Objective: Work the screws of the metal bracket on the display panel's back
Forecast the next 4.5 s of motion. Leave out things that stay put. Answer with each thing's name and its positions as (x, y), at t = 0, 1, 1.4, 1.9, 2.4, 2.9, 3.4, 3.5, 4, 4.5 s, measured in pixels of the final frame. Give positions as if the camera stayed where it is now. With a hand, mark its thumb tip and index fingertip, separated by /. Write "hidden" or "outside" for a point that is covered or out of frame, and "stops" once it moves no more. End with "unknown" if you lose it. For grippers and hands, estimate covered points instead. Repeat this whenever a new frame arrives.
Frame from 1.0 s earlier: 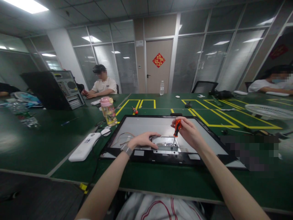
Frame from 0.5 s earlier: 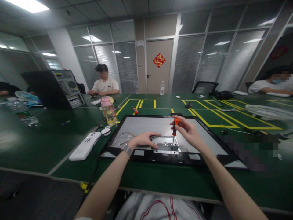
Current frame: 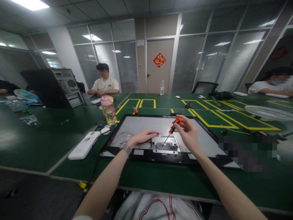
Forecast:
orange and black screwdriver: (172, 131) (163, 132) (165, 133) (163, 133) (165, 134) stops
left hand: (155, 143)/(157, 141) (152, 154)/(155, 141) stops
right hand: (172, 130)/(174, 122) (164, 135)/(161, 126) (168, 133)/(164, 130) (167, 131)/(160, 130) (169, 130)/(164, 125) (166, 133)/(163, 130) (169, 130)/(163, 124) (168, 131)/(163, 125) (169, 130)/(165, 127) (171, 131)/(166, 127)

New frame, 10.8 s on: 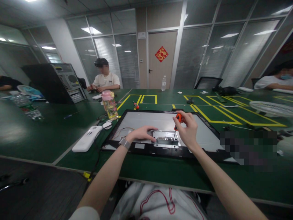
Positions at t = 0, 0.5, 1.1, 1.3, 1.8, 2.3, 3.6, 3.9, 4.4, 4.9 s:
right hand: (173, 124)/(173, 118) (174, 123)/(174, 118) (173, 124)/(173, 119) (172, 124)/(172, 120) (175, 123)/(175, 118) (172, 125)/(167, 118) (177, 126)/(176, 120) (176, 126)/(174, 120) (180, 123)/(177, 120) (180, 124)/(179, 121)

